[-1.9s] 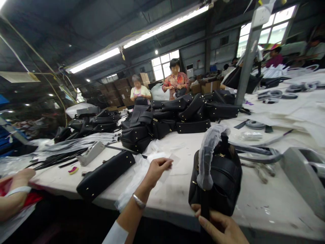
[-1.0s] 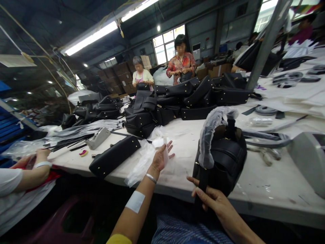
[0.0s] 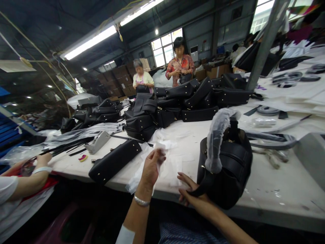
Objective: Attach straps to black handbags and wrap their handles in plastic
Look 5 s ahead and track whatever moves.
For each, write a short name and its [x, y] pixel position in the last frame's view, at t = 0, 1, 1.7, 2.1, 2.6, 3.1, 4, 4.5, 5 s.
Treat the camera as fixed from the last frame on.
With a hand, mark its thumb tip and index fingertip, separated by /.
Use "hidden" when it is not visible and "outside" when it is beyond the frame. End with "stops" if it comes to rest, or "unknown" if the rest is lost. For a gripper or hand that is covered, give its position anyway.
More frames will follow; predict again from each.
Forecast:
clear plastic sleeve: [159, 150] [184, 210] [184, 210] [199, 200] [204, 195] [205, 195] [204, 205] [206, 192] [207, 190]
left hand: [160, 150]/[162, 151] [187, 213]/[183, 203] [187, 211]/[185, 204] [201, 193]/[202, 193] [206, 180]/[208, 183] [204, 185]/[204, 187] [196, 188]/[199, 189] [212, 197]/[213, 203] [216, 200]/[213, 202]
right hand: [179, 187]/[178, 173] [209, 195]/[206, 198] [203, 194]/[201, 197] [209, 189]/[204, 187] [209, 184]/[212, 193] [207, 181]/[211, 195] [208, 184]/[214, 204] [256, 183]/[251, 188] unknown

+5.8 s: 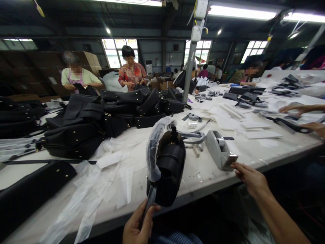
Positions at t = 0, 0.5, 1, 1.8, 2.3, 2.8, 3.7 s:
black handbag with plastic-wrapped handle: [167, 166] [171, 163] [172, 165] [173, 160] [172, 160] [172, 160] [167, 167]
clear plastic sleeve: [151, 199] [150, 201] [153, 200] [151, 206] [153, 208] [152, 208] [157, 197]
small piece of clear tape: [233, 163] [163, 206] [157, 202] [151, 200] [154, 200] [153, 201] hidden
left hand: [155, 207]/[154, 200] [154, 207]/[158, 202] [150, 208]/[159, 211] [149, 211]/[155, 225] [151, 214]/[157, 226] [147, 215]/[153, 225] [158, 200]/[142, 180]
right hand: [234, 164]/[234, 165] [166, 204]/[165, 212] [156, 199]/[155, 212] [147, 202]/[145, 201] [145, 202]/[142, 205] [157, 198]/[146, 203] unknown

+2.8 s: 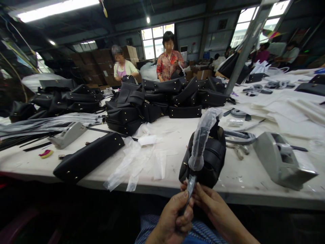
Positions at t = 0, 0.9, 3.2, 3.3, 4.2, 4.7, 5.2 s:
black handbag with plastic-wrapped handle: [204, 155] [195, 161] [275, 85] stops
clear plastic sleeve: [190, 188] [194, 182] hidden hidden hidden hidden hidden
black handbag with gold clasp and buckle: [185, 113] [185, 113] [192, 111] [192, 108] [212, 162] [204, 174] [208, 176]
left hand: [188, 192]/[191, 203] [196, 184]/[179, 163] [190, 111]/[189, 108] [191, 106]/[188, 105] [212, 188]/[226, 184] [241, 217]/[218, 170] [188, 178]/[186, 157]

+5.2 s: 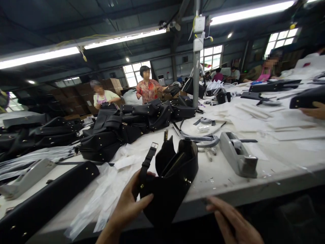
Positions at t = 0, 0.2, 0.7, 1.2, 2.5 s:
black handbag with gold clasp and buckle: [170, 183] [168, 184] [165, 178] [167, 186] [173, 178]
left hand: [153, 190]/[150, 169] [144, 195]/[145, 174] [160, 179]/[163, 162] [183, 180]/[180, 154] [153, 195]/[143, 169]
right hand: [215, 215]/[207, 200] [206, 170]/[208, 153] [188, 167]/[188, 166] [195, 176]/[188, 175] [206, 159]/[200, 149]

